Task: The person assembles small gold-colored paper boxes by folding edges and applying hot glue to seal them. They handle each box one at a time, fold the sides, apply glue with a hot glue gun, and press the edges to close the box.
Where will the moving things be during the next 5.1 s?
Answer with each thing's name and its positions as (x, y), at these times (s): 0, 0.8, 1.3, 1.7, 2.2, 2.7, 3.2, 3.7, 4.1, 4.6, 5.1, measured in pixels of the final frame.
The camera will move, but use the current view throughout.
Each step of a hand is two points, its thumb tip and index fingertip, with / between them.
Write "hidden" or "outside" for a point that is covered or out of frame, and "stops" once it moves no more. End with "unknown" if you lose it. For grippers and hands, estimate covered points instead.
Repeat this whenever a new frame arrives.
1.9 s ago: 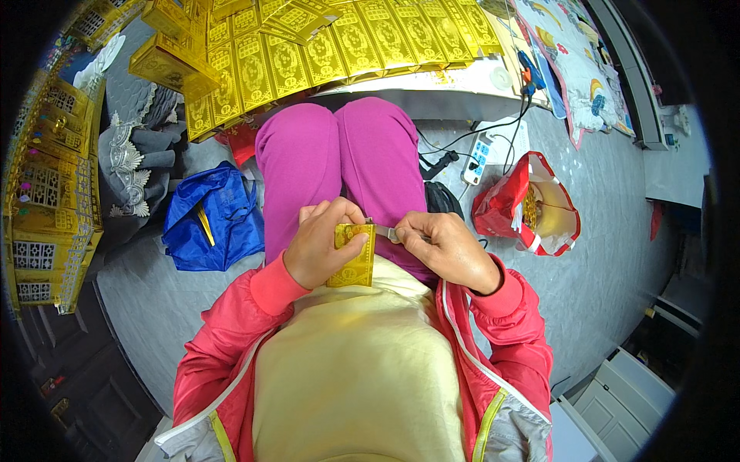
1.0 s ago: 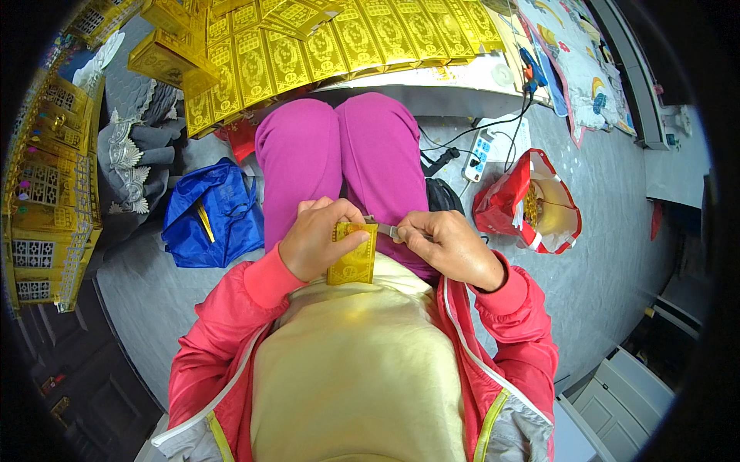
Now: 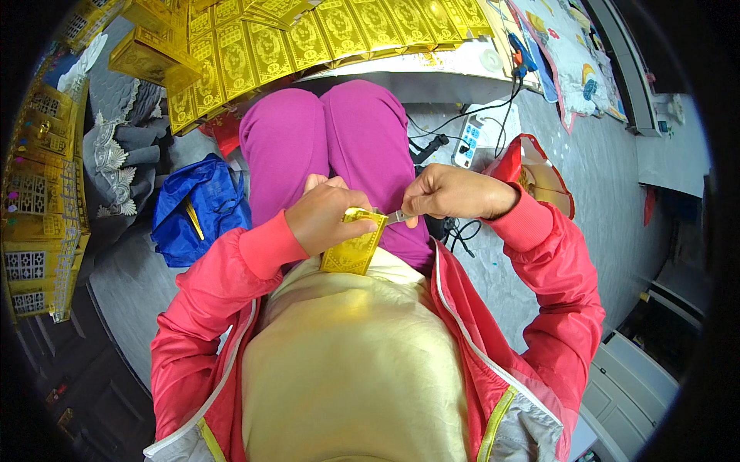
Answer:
small gold paper box: (354, 243) (353, 244) (352, 244) (350, 244) (348, 244) (348, 244) (358, 237) (360, 221) (377, 199) (363, 173) (351, 139)
small metal knife: (395, 217) (393, 222) (391, 222) (391, 223) (388, 226) (387, 227) (393, 212) (436, 109) (398, 101) (410, 79) (413, 65)
left hand: (372, 229)/(366, 216) (371, 232)/(365, 219) (369, 229)/(364, 219) (366, 229)/(361, 217) (363, 226)/(358, 217) (363, 226)/(356, 218) (354, 228)/(345, 218) (363, 213)/(353, 195) (374, 172)/(368, 148) (364, 173)/(369, 97) (360, 172)/(349, 108)
right hand: (409, 213)/(414, 229) (401, 218)/(401, 233) (403, 217)/(402, 232) (409, 220)/(407, 235) (400, 228)/(405, 243) (401, 232)/(403, 246) (410, 213)/(411, 224) (460, 139)/(446, 155) (407, 128)/(399, 141) (420, 100)/(402, 113) (420, 95)/(404, 107)

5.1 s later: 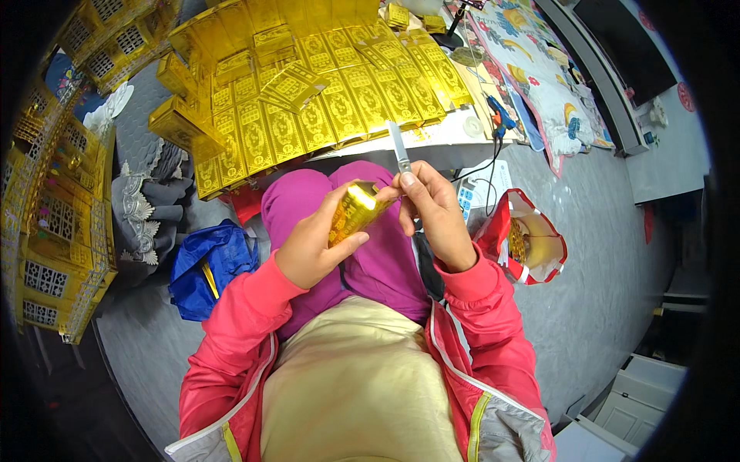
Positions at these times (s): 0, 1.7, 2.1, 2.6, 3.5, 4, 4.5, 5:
small gold paper box: (354, 213) (324, 208) (327, 210) (330, 213) (331, 223) (332, 225) (335, 229) (336, 256)
small metal knife: (399, 149) (374, 175) (373, 177) (375, 179) (374, 186) (377, 190) (368, 204) (379, 232)
left hand: (362, 239)/(352, 187) (343, 219)/(334, 168) (345, 220)/(337, 171) (348, 225)/(339, 176) (340, 230)/(339, 183) (342, 233)/(341, 189) (345, 245)/(349, 197) (341, 250)/(357, 220)
right hand: (406, 174)/(395, 184) (396, 168)/(384, 177) (398, 171)/(391, 183) (396, 169)/(387, 181) (392, 173)/(378, 182) (394, 179)/(381, 190) (380, 199)/(373, 206) (387, 240)/(384, 232)

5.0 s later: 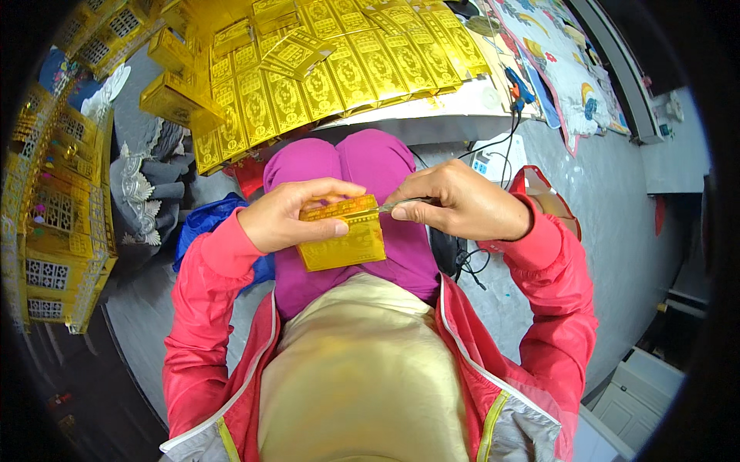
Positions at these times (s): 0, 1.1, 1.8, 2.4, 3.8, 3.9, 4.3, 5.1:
left hand: (347, 227)/(366, 194) (352, 229)/(365, 208) (354, 228)/(366, 211) (355, 228)/(366, 213) (360, 233)/(372, 218) (360, 233)/(372, 218) unknown

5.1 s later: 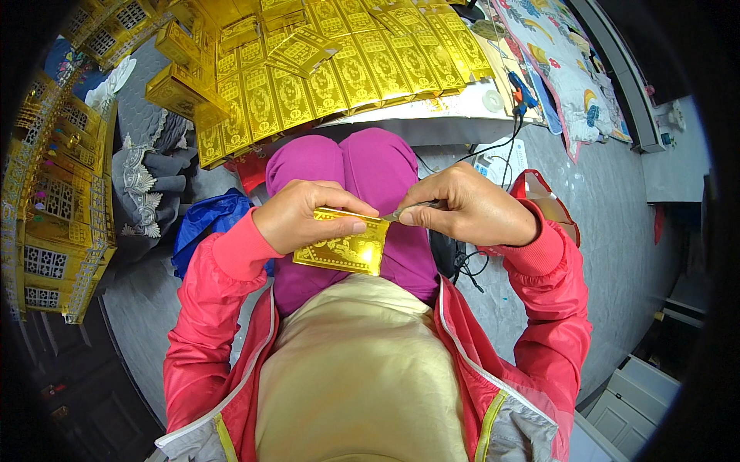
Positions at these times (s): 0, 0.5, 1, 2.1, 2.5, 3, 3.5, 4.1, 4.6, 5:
small gold paper box: (343, 243) (343, 242) hidden (343, 231) (349, 214) (351, 217) (351, 218) (340, 235) stops
small metal knife: (392, 216) (391, 217) (391, 218) (412, 222) (409, 218) (398, 215) (407, 213) (391, 209) stops
right hand: (409, 221)/(402, 212) (409, 221)/(402, 214) (406, 220)/(407, 219) (425, 232)/(417, 218) (426, 228)/(414, 214) (418, 228)/(413, 215) (420, 227)/(418, 216) (410, 214)/(407, 206) stops

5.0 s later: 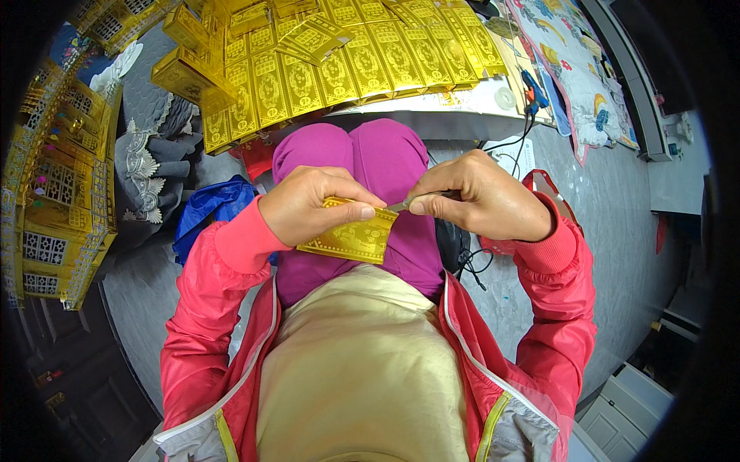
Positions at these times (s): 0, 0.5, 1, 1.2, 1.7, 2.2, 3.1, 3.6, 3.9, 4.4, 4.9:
small gold paper box: (350, 232) (351, 235) (352, 239) (353, 241) (354, 235) (353, 237) (346, 230) (340, 163) (340, 141) stops
small metal knife: (398, 207) (397, 209) (396, 214) (396, 216) (397, 212) (395, 214) (396, 204) (434, 124) (469, 73) (412, 137) (424, 179)
right hand: (420, 210)/(416, 200) (418, 214)/(415, 203) (417, 216)/(412, 208) (409, 218)/(406, 215) (409, 214)/(407, 210) (409, 213)/(405, 211) (418, 201)/(410, 195) (466, 130)/(466, 147) (459, 109)/(444, 107) (377, 152)/(365, 139) (387, 179)/(378, 159)

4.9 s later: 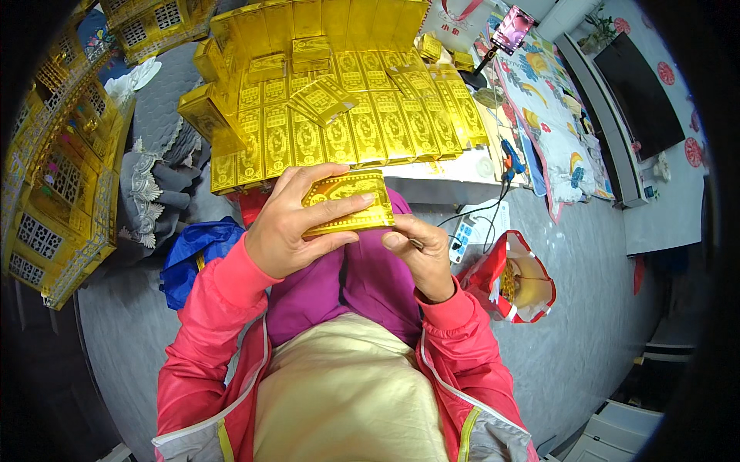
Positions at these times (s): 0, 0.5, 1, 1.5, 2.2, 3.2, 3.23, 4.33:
small gold paper box: (348, 202) (354, 200) (347, 194) (349, 197) (347, 197) (345, 184) (344, 184) (332, 177)
small metal knife: (412, 240) (430, 238) (406, 200) (407, 215) (405, 211) (402, 200) (400, 201) (387, 189)
left hand: (346, 240)/(367, 199) (355, 235)/(377, 202) (348, 229)/(362, 186) (346, 230)/(365, 194) (346, 228)/(364, 192) (341, 217)/(364, 186) (342, 217)/(365, 187) (337, 210)/(355, 180)
right hand: (381, 238)/(375, 221) (390, 230)/(383, 211) (432, 219)/(423, 207) (423, 226)/(406, 213) (423, 216)/(407, 214) (415, 216)/(408, 202) (415, 215)/(408, 202) (400, 207)/(398, 185)

